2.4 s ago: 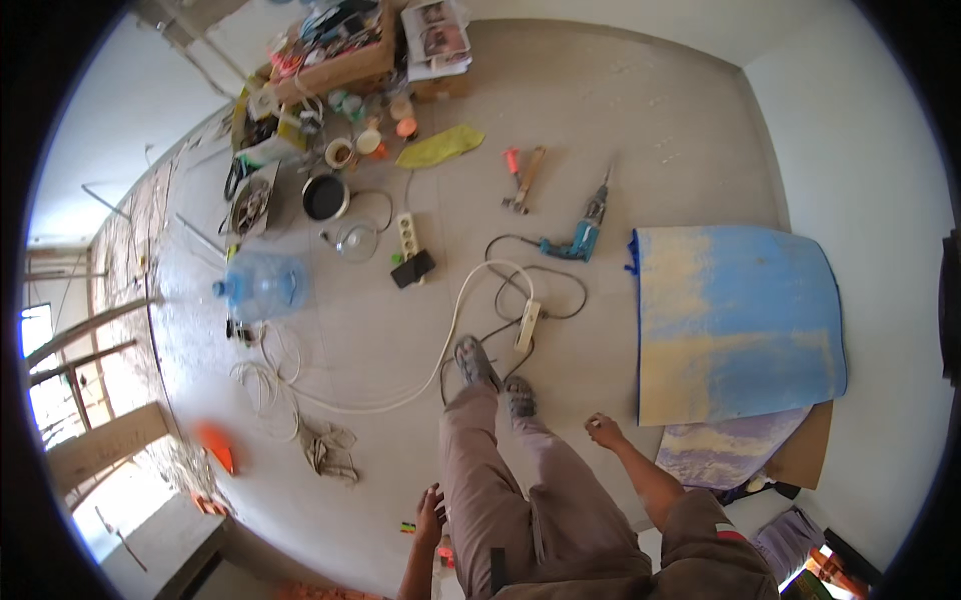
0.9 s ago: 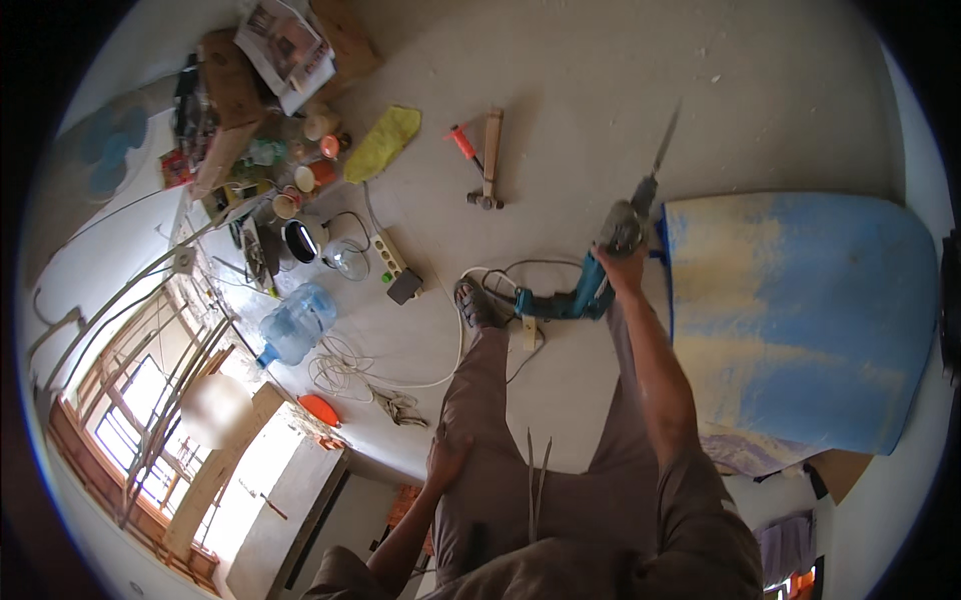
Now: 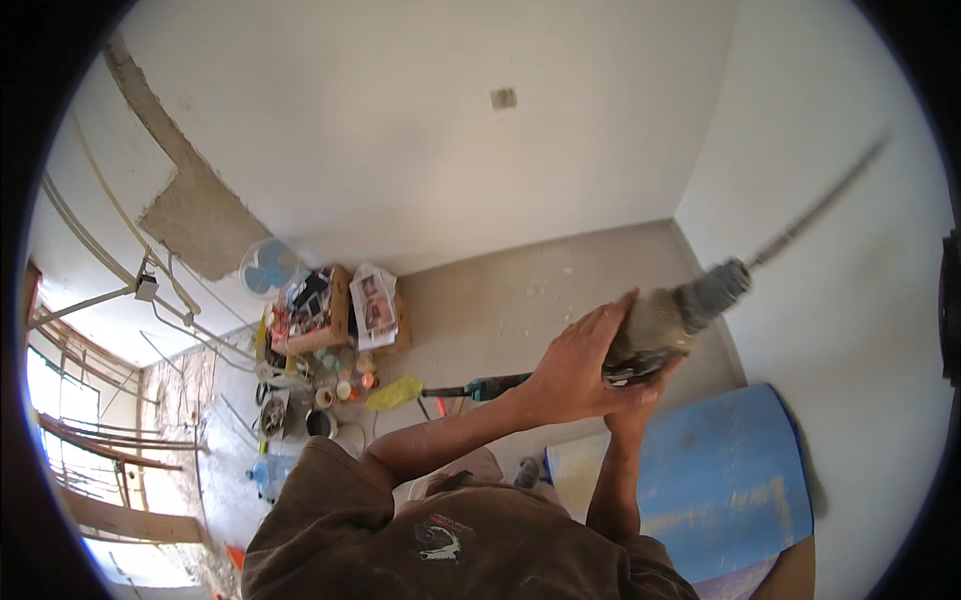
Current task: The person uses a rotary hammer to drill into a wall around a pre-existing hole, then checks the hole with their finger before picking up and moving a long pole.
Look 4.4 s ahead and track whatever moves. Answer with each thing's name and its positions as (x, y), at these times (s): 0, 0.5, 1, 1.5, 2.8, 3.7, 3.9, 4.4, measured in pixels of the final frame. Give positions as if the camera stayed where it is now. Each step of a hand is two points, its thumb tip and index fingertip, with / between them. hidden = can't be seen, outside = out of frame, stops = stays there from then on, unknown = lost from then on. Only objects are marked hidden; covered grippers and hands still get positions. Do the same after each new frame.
teal and black rotary hammer: (616, 357) (535, 145) outside (550, 163) (484, 157) (469, 169) (471, 173) (497, 159)
left hand: (648, 386)/(624, 289) (391, 90)/(436, 52) outside (503, 131)/(532, 138) (488, 138)/(500, 152) (476, 142)/(487, 160) (481, 148)/(489, 166) (498, 139)/(506, 155)
right hand: (598, 365)/(672, 332) (601, 284)/(654, 198) (655, 57)/(661, 42) (565, 244)/(567, 237) (461, 223)/(494, 208) (437, 212)/(478, 199) (434, 226)/(474, 217) (475, 225)/(495, 216)

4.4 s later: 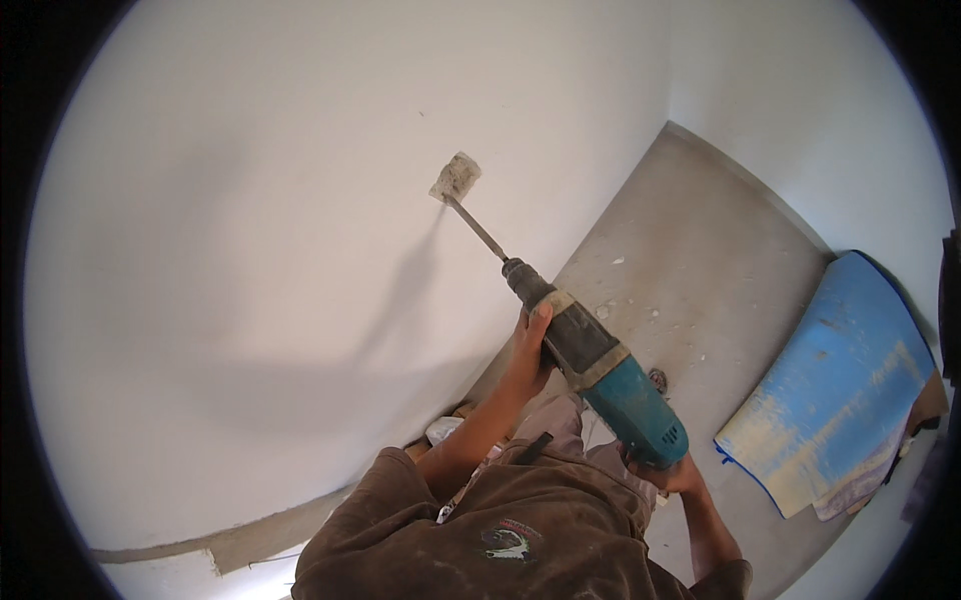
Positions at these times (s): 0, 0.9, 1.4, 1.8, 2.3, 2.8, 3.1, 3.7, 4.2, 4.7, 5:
teal and black rotary hammer: (601, 371) (597, 377) (520, 400) (585, 379) (623, 345) (645, 341) (572, 397) (602, 376) (614, 357) (587, 395) (554, 400)
left hand: (547, 304)/(557, 295) (534, 310)/(544, 307) (468, 327)/(514, 315) (535, 312)/(554, 312) (564, 291)/(568, 287) (579, 281)/(577, 277) (512, 320)/(540, 317) (548, 307)/(557, 307) (549, 299)/(558, 298) (511, 324)/(533, 315) (487, 330)/(532, 310)
right hand: (634, 468)/(640, 425) (634, 474)/(644, 403) (549, 497)/(571, 429) (608, 477)/(622, 416) (676, 444)/(667, 408) (698, 438)/(690, 403) (620, 506)/(637, 414) (638, 482)/(638, 425) (674, 451)/(667, 424) (634, 498)/(647, 409) (594, 514)/(609, 429)

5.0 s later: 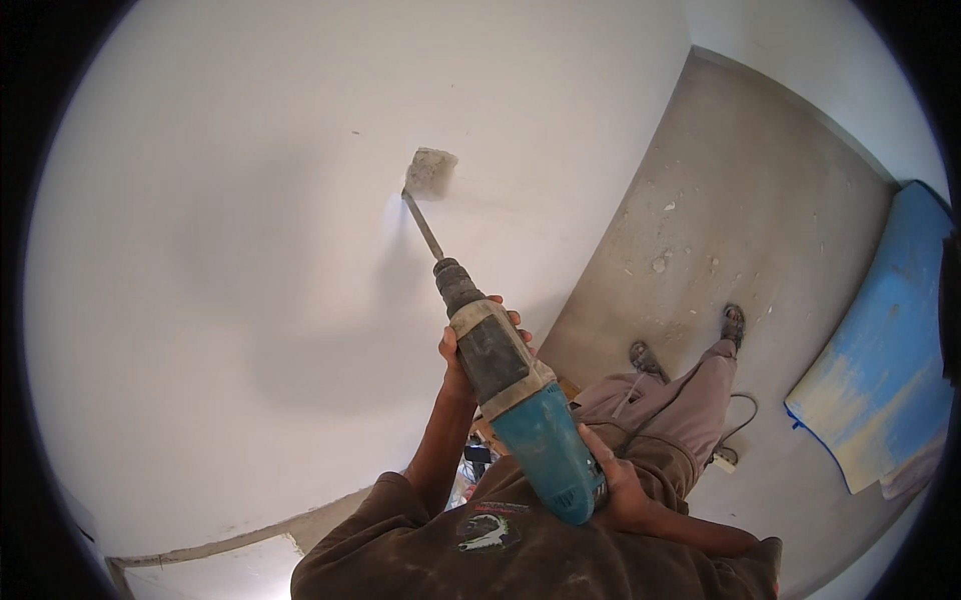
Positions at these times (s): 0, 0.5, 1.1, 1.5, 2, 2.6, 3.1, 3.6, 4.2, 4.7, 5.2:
teal and black rotary hammer: (515, 393) (531, 371) (606, 296) (610, 268) (531, 348) (550, 333) (525, 363) (524, 356) (571, 326) (510, 357) (515, 383)
left hand: (436, 330)/(499, 298) (465, 301)/(522, 289) (519, 251)/(550, 246) (529, 223)/(555, 226) (469, 291)/(511, 284) (470, 279)/(512, 272) (444, 300)/(508, 284) (464, 288)/(512, 284) (506, 266)/(528, 266) (430, 291)/(493, 276) (449, 313)/(505, 299)
right hand: (564, 509)/(582, 424) (562, 492)/(590, 414) (699, 425)/(692, 333) (711, 385)/(695, 341) (581, 461)/(597, 382) (630, 459)/(639, 363) (589, 494)/(607, 394) (563, 472)/(592, 396) (626, 441)/(624, 387) (568, 491)/(588, 392) (551, 493)/(576, 419)

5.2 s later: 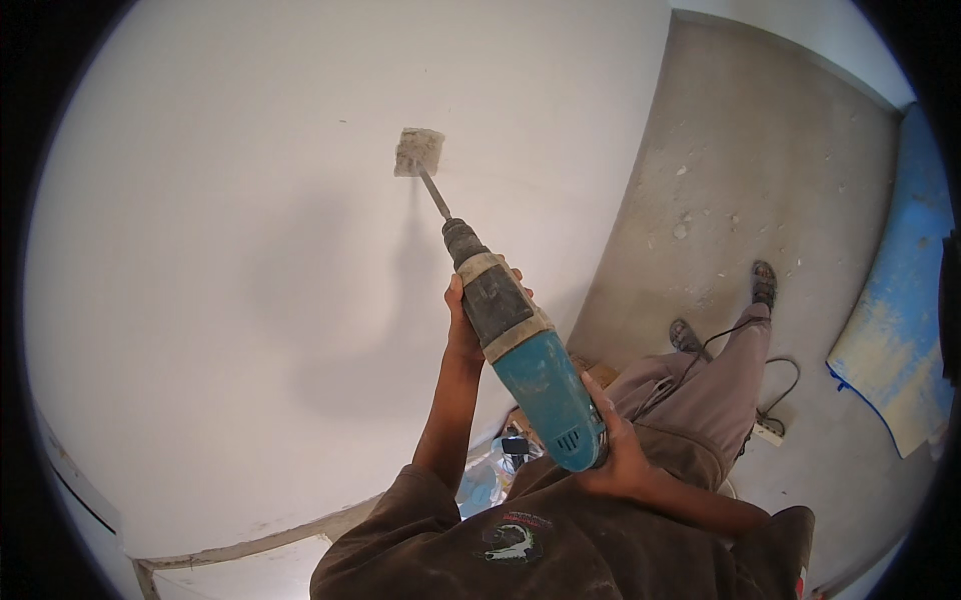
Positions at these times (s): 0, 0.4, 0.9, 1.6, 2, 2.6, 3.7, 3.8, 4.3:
teal and black rotary hammer: (517, 339) (503, 336) (514, 329) (514, 330) (553, 313) (615, 209) (628, 259) (626, 234) (637, 162)
left hand: (443, 274)/(502, 259) (437, 273)/(493, 257) (454, 266)/(507, 258) (454, 270)/(508, 260) (481, 260)/(527, 248) (514, 177)/(550, 178) (528, 217)/(562, 213) (529, 201)/(560, 201) (538, 151)/(565, 165)
right hand: (568, 461)/(585, 373) (552, 450)/(566, 368) (560, 449)/(582, 367) (558, 441)/(578, 366) (621, 449)/(640, 347) (727, 329)/(716, 288) (717, 372)/(710, 313) (732, 341)/(712, 278) (760, 231)/(740, 207)

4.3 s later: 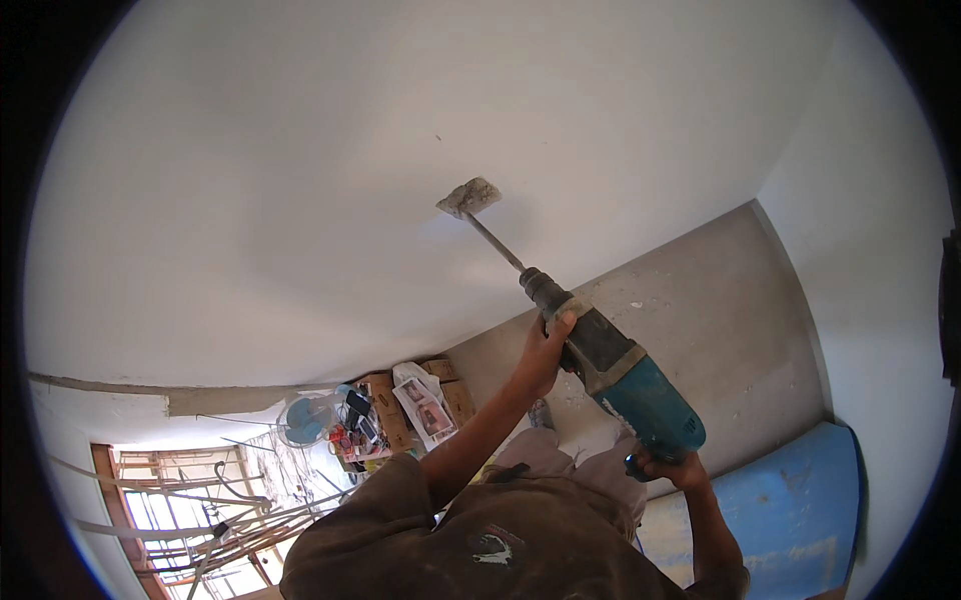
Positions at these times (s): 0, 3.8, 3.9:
teal and black rotary hammer: (617, 372) (411, 392) (411, 389)
left hand: (567, 312)/(571, 312) (409, 308)/(455, 330) (407, 308)/(454, 330)
right hand: (642, 470)/(645, 446) (385, 503)/(430, 460) (380, 501)/(426, 457)

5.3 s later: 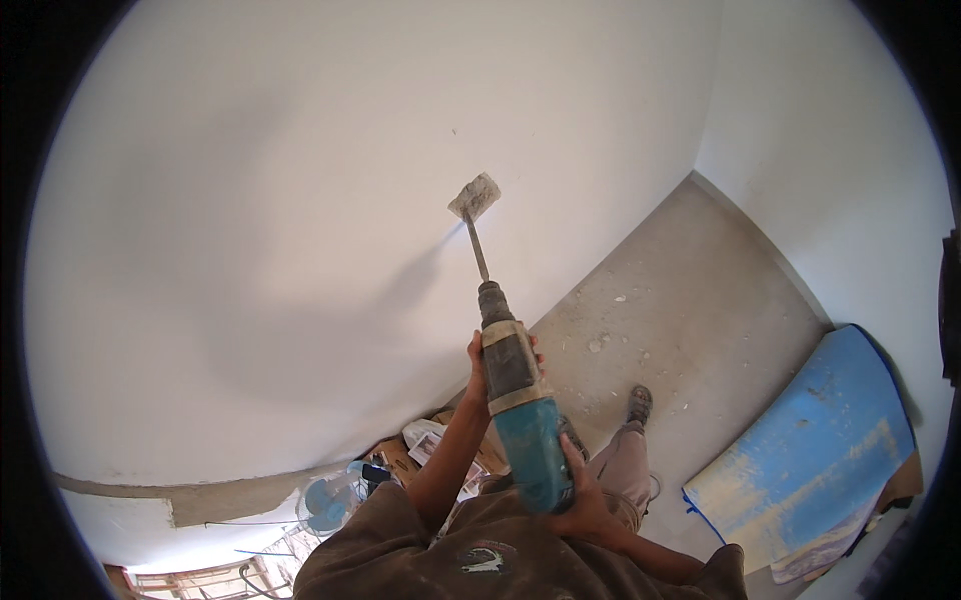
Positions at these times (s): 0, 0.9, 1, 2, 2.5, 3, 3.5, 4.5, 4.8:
teal and black rotary hammer: (520, 397) (617, 348) (624, 341) (628, 340) (558, 388) (634, 345) (642, 299) (567, 395) (594, 384)
left hand: (470, 330)/(523, 327) (561, 295)/(578, 296) (566, 290)/(583, 290) (559, 297)/(571, 294) (498, 330)/(540, 313) (565, 297)/(581, 299) (583, 269)/(585, 275) (531, 335)/(531, 321) (542, 323)/(543, 318)
right hand: (538, 508)/(566, 435) (668, 438)/(670, 374) (677, 429)/(677, 366) (697, 423)/(684, 348) (594, 489)/(608, 413) (691, 441)/(692, 352) (710, 362)/(687, 299) (590, 462)/(599, 406) (635, 460)/(640, 393)

